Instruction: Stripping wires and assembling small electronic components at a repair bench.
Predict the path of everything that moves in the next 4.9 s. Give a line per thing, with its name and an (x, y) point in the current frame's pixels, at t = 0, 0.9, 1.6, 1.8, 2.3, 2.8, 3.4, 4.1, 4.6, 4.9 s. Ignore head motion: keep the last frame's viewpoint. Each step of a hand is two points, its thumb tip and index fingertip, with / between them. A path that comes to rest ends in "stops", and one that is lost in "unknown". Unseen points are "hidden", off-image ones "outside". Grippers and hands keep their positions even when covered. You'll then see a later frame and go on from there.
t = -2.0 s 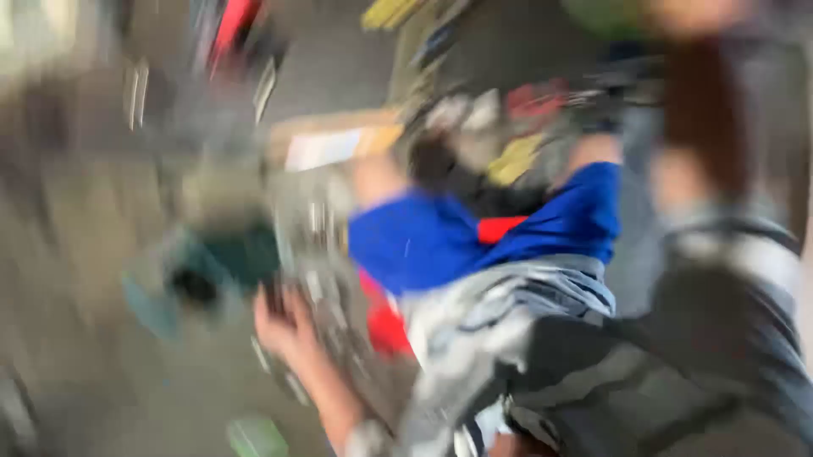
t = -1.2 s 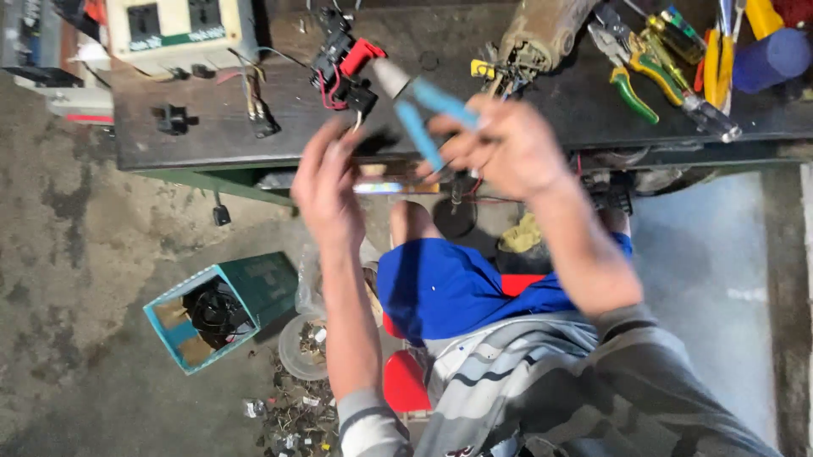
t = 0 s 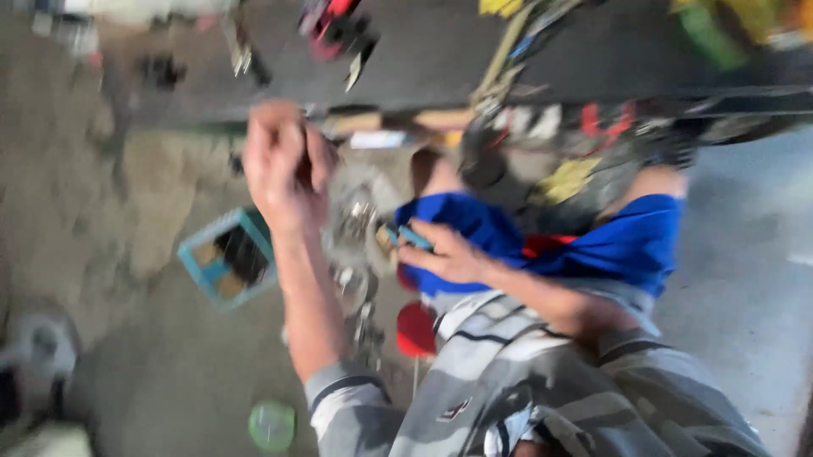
blue-handled wire cutters: (406, 237) (354, 287) (349, 283) (350, 282) (347, 259) (352, 244) (350, 259) stops
left hand: (295, 123)/(299, 122) (298, 285)/(292, 278) (301, 284)/(294, 275) (303, 282)/(296, 273) (302, 261)/(298, 256) (303, 263)/(300, 260) (317, 266)/(310, 264) (324, 259)/(330, 258) (330, 261)/(332, 257) (333, 261)/(335, 257)
right hand: (400, 252)/(401, 247) (348, 296)/(337, 280) (342, 292)/(333, 278) (344, 290)/(338, 280) (344, 272)/(358, 269) (345, 250)/(358, 259) (343, 263)/(361, 269) (349, 266)/(357, 260) stops

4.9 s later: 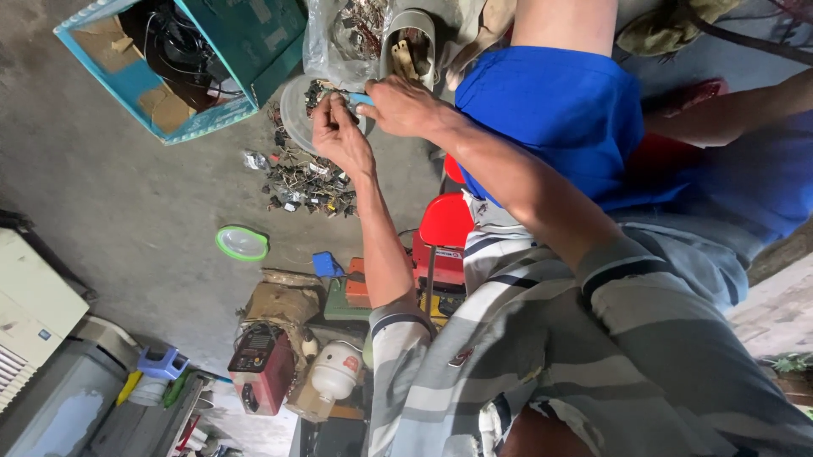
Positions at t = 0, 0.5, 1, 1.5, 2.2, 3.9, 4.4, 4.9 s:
blue-handled wire cutters: (357, 98) (372, 98) (591, 139) outside outside stops
short thin wire: (338, 95) hidden hidden hidden (722, 107) (670, 125) (699, 118) (751, 128)
left hand: (335, 100)/(335, 92) (320, 131)/(325, 133) (395, 127)/(406, 142) (644, 160)/(649, 148) (697, 138)/(692, 127) (664, 123)/(669, 114) (697, 124)/(702, 116) (750, 137)/(738, 135)
right hand: (362, 113)/(372, 103) (372, 115)/(369, 90) (590, 188)/(591, 112) unknown

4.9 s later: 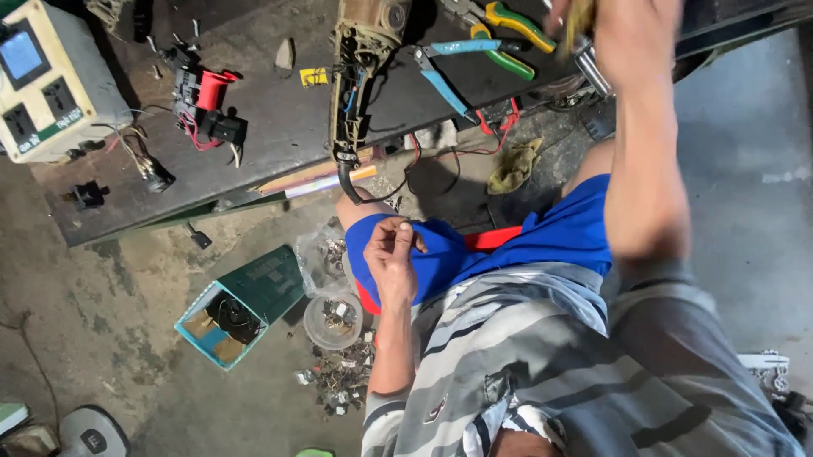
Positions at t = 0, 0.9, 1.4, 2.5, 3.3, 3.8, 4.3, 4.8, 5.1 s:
slim metal utility knife: hidden (473, 240) (472, 244) (627, 232) (696, 261) (570, 296) (560, 293) (544, 294) (540, 293)
short thin wire: (408, 222) (454, 234) (449, 242) (572, 226) (561, 270) (555, 296) hidden hidden hidden
left hand: (408, 225)/(409, 227) (449, 233)/(450, 232) (448, 240)/(455, 243) (569, 228)/(575, 223) (547, 266)/(544, 268) (548, 306)/(545, 301) (524, 297)/(516, 294) (516, 305)/(511, 304) (518, 314)/(517, 308)

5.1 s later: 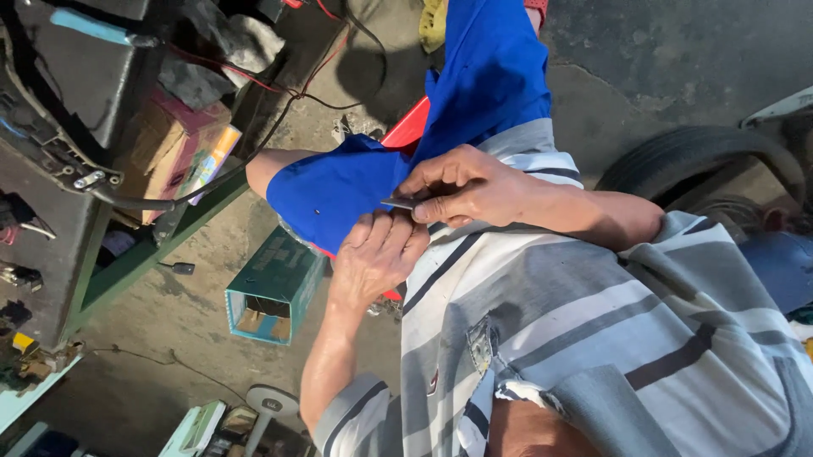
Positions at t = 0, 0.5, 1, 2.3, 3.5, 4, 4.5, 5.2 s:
slim metal utility knife: (414, 203) (409, 215) (404, 226) (416, 176) (387, 211) (393, 176) (393, 221) (387, 223)
short thin wire: hidden hidden (370, 198) hidden (381, 220) (379, 220) (394, 222) (382, 244)
left hand: (409, 234)/(416, 223) (353, 264)/(364, 256) (349, 231)/(355, 231) (378, 274)/(394, 272) (363, 233)/(371, 233) (400, 251)/(405, 235) (402, 253)/(413, 238) (372, 254)/(382, 251)
right hand: (413, 217)/(398, 205) (472, 178)/(447, 151) (408, 242)/(376, 205) (406, 186)/(411, 171) (388, 214)/(367, 201) (392, 188)/(390, 168) (389, 229)/(384, 215) (391, 244)/(374, 219)

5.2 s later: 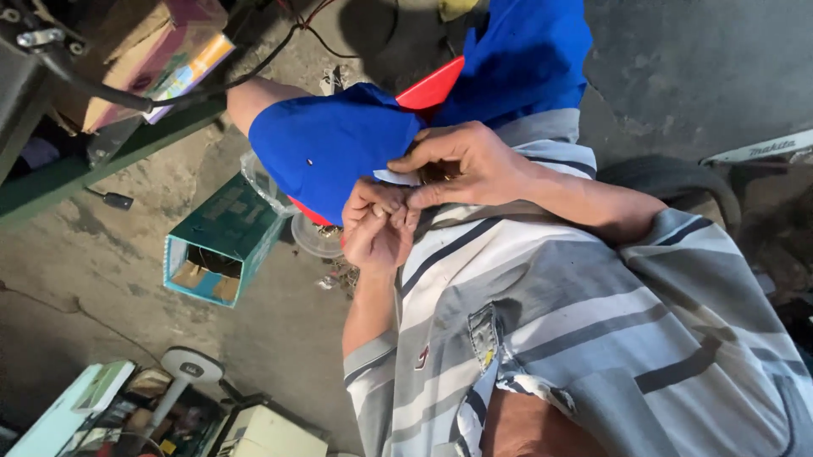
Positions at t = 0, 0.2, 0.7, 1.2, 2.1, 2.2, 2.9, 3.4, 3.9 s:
slim metal utility knife: (409, 179) (410, 180) (463, 104) (417, 196) (419, 199) (418, 202) (418, 205) (418, 195) (415, 180)
short thin wire: (391, 203) (391, 201) (384, 181) hidden hidden hidden (405, 200) hidden hidden
left hand: (380, 212)/(389, 211) (383, 211)/(392, 210) (367, 225)/(372, 227) (410, 216)/(423, 216) (401, 212)/(410, 206) (397, 214)/(407, 208) (396, 233)/(412, 227) (355, 214)/(362, 217) (369, 204)/(375, 204)
right hand: (410, 204)/(395, 172) (410, 192)/(404, 175) (470, 110)/(456, 115) (416, 196)/(408, 185) (422, 204)/(401, 176) (418, 207)/(402, 186) (417, 215)/(397, 193) (429, 200)/(399, 161) (419, 184)/(409, 169)

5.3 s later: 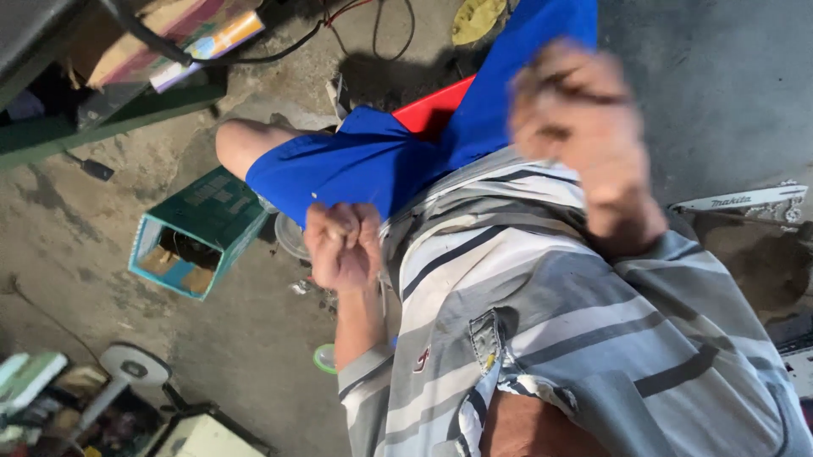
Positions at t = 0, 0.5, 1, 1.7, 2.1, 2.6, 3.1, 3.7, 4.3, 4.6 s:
slim metal utility knife: (546, 102) (409, 191) (409, 192) (412, 185) (422, 184) (428, 194) (443, 202) (423, 219) (446, 185) (437, 195)
short thin wire: hidden (410, 204) (411, 205) (397, 203) (405, 205) (410, 212) (399, 206) (407, 219) (366, 256) hidden
left hand: (340, 230)/(344, 233) (398, 229)/(410, 225) (394, 227)/(407, 225) (377, 215)/(384, 213) (388, 214)/(397, 213) (384, 222)/(394, 222) (401, 255)/(410, 250) (400, 256)/(405, 251) (355, 223)/(362, 224) (335, 181)/(329, 140)
right hand: (512, 131)/(507, 123) (411, 194)/(409, 184) (409, 203)/(408, 192) (409, 211)/(412, 187) (412, 222)/(415, 215) (422, 221)/(427, 215) (437, 193)/(422, 183) (412, 215)/(403, 206) (416, 222)/(406, 170) (400, 191)/(399, 195)

